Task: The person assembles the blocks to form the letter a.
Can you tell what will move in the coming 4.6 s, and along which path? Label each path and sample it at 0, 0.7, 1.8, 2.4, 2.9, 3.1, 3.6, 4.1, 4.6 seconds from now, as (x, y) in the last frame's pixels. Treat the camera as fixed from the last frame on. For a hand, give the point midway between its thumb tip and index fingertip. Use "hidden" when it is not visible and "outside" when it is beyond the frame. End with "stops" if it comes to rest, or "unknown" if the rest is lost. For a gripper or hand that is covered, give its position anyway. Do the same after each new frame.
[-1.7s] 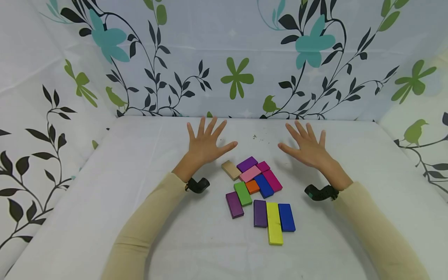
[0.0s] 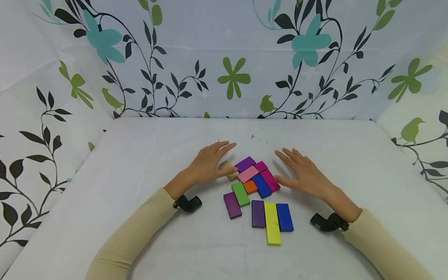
left hand: (232, 157) (230, 163) (228, 170) stops
right hand: (272, 165) (268, 175) (265, 199) (263, 212) (261, 221) (261, 223) (262, 224) (264, 222) (265, 220)

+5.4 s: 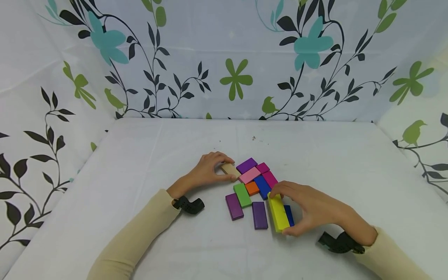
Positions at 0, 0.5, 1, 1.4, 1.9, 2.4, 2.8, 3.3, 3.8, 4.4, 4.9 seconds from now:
long yellow block: (279, 212) (279, 202) (280, 191) (280, 183) (280, 175) (281, 167) (281, 162) (280, 157) (279, 153) stops
right hand: (272, 214) (273, 203) (273, 193) (274, 184) (276, 176) (276, 168) (277, 162) (275, 157) (274, 153) stops

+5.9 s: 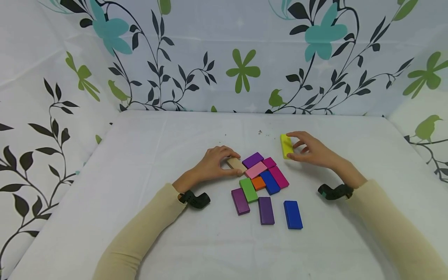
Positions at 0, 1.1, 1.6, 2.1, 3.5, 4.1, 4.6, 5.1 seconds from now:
long magenta block: (279, 177) (279, 177) (279, 177) (278, 176) (282, 172) (285, 171) (286, 158) (285, 150)
right hand: (283, 145) (278, 164) (274, 175) (272, 177) (280, 175) (284, 172) (285, 160) (284, 152)

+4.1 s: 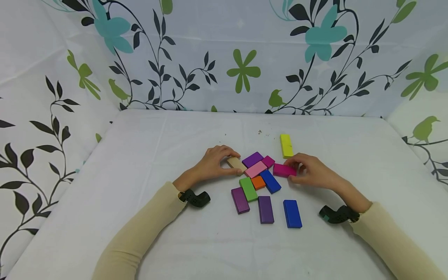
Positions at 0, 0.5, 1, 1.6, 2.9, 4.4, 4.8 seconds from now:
long magenta block: (285, 171) (286, 158) (285, 150) (281, 143) (277, 130) (272, 131) (272, 131)
right hand: (284, 172) (285, 160) (284, 152) (280, 144) (277, 131) (273, 129) (275, 127)

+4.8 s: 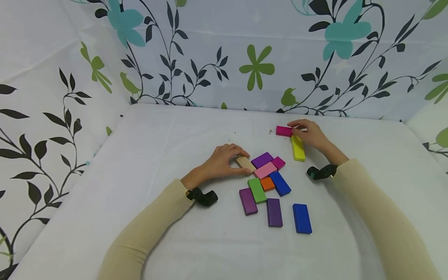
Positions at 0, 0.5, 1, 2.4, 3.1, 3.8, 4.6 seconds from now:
bright violet block: (262, 159) (262, 159) (262, 159) (261, 160) (261, 157) (260, 156) (263, 147)
right hand: (287, 127) (287, 127) (283, 131) (263, 158) (261, 155) (259, 156) (263, 148)

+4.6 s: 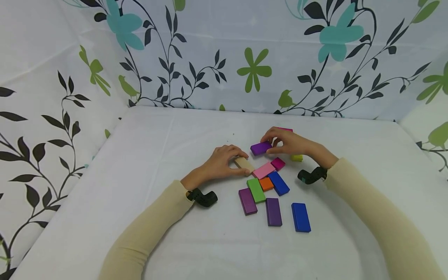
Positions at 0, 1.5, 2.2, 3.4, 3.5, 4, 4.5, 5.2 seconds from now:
bright violet block: (261, 148) (265, 133) stops
right hand: (261, 149) (264, 133) (263, 132) (264, 136) (264, 139) (267, 149) (271, 162) (272, 166)

